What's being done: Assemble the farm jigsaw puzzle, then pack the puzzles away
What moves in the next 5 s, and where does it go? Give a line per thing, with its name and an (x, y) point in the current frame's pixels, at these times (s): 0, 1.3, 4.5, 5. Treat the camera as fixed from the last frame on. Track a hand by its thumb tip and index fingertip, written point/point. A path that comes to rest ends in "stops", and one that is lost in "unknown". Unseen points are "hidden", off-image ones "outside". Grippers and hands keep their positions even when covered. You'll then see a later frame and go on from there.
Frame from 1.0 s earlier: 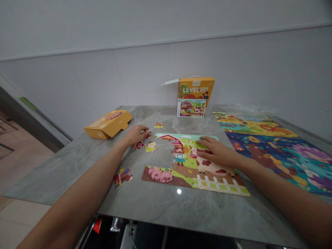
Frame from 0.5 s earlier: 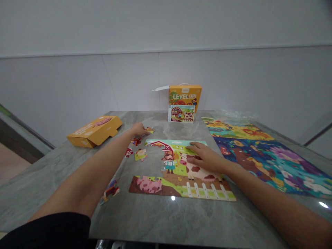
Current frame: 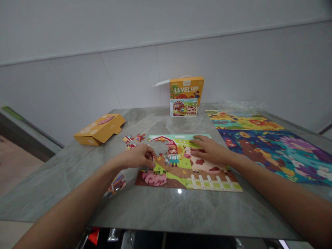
left hand: (154, 167)/(156, 163) (159, 170)/(167, 166) (148, 154)/(146, 149) (148, 154)/(146, 149)

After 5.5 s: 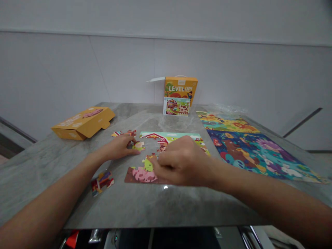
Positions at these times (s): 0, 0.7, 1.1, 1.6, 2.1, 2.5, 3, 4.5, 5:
yellow-green haystack puzzle piece: (139, 146) (140, 150) (139, 158) (141, 155) (141, 157) (141, 160) stops
left hand: (139, 151)/(138, 145) (141, 146)/(140, 145) (143, 150)/(147, 152) (143, 148)/(148, 148) (140, 159)/(141, 154) (139, 168)/(143, 154) (135, 166)/(133, 155) (143, 166)/(143, 158) (144, 162)/(141, 157)
right hand: (160, 161)/(170, 166) (168, 154)/(174, 159) stops

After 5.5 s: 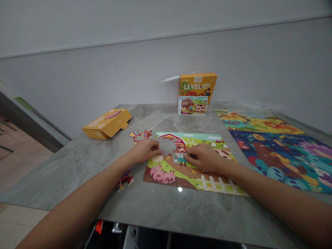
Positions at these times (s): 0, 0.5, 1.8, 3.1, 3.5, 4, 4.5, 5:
red barn door puzzle piece: (138, 143) (138, 145) (168, 150) (157, 142) (158, 144) (161, 150) (160, 154) (167, 156)
left hand: (162, 151)/(156, 152) (141, 152)/(138, 143) (164, 150)/(170, 142) (158, 138)/(157, 137) (160, 141)/(157, 140) (161, 145)/(163, 141) (162, 146)/(165, 146) (166, 152)/(170, 146)

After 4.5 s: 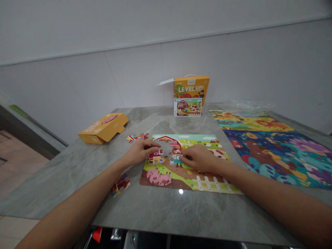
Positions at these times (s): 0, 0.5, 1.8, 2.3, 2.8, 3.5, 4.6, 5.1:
red barn door puzzle piece: (156, 156) (163, 158) (164, 159) (164, 159) (164, 159) (164, 160) (171, 153) (172, 156)
left hand: (158, 149)/(161, 149) (162, 154)/(166, 148) unknown
right hand: (181, 157)/(187, 162) (181, 157)/(187, 162) (181, 157)/(188, 162) (182, 157)/(189, 162) (182, 157)/(189, 162) (181, 157)/(187, 161) (172, 165)/(169, 145) (174, 164)/(172, 148)

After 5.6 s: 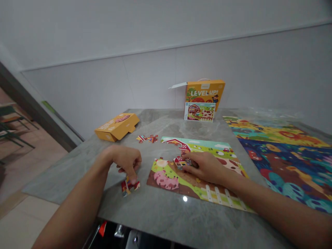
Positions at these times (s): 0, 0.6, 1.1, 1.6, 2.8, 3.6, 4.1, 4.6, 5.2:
dark red, purple and yellow puzzle piece: (130, 185) (134, 163) (146, 150) stops
left hand: (133, 187)/(130, 175) (143, 163)/(139, 159) (165, 179)/(171, 162) (166, 181)/(172, 164) (180, 166)/(188, 151) (180, 168)/(186, 153) (182, 169)/(183, 153) (182, 168)/(182, 154) (181, 165)/(183, 153)
right hand: (184, 167)/(182, 160) (183, 170)/(182, 162) (183, 171)/(182, 161) (184, 174)/(183, 164) (184, 171)/(184, 149) (185, 173)/(185, 151) (186, 171)/(185, 152) (186, 171)/(185, 153) (188, 166)/(185, 153)

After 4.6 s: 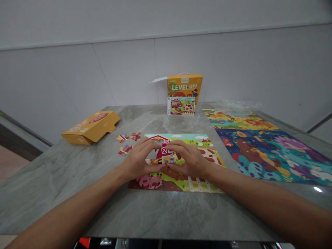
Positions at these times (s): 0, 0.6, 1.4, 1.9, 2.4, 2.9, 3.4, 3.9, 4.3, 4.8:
red barn door puzzle piece: (165, 156) (165, 154) (165, 153) (164, 154) (158, 150) (151, 144) (133, 134) (130, 133) (132, 133) (152, 148)
left hand: (164, 164)/(163, 150) (163, 160)/(164, 149) (166, 161)/(164, 147) (163, 159)/(163, 147) (154, 144)/(155, 143) (146, 141)/(147, 140) (128, 132)/(130, 132) (124, 131)/(126, 132) (129, 132)/(129, 133) (148, 145)/(147, 146)
right hand: (168, 166)/(165, 149) (169, 161)/(165, 148) (167, 165)/(166, 150) (165, 163)/(165, 149) (166, 162)/(164, 147) (176, 148)/(169, 148) (178, 151)/(168, 150) (177, 151)/(168, 150) (174, 150)/(167, 150) (173, 151)/(167, 150)

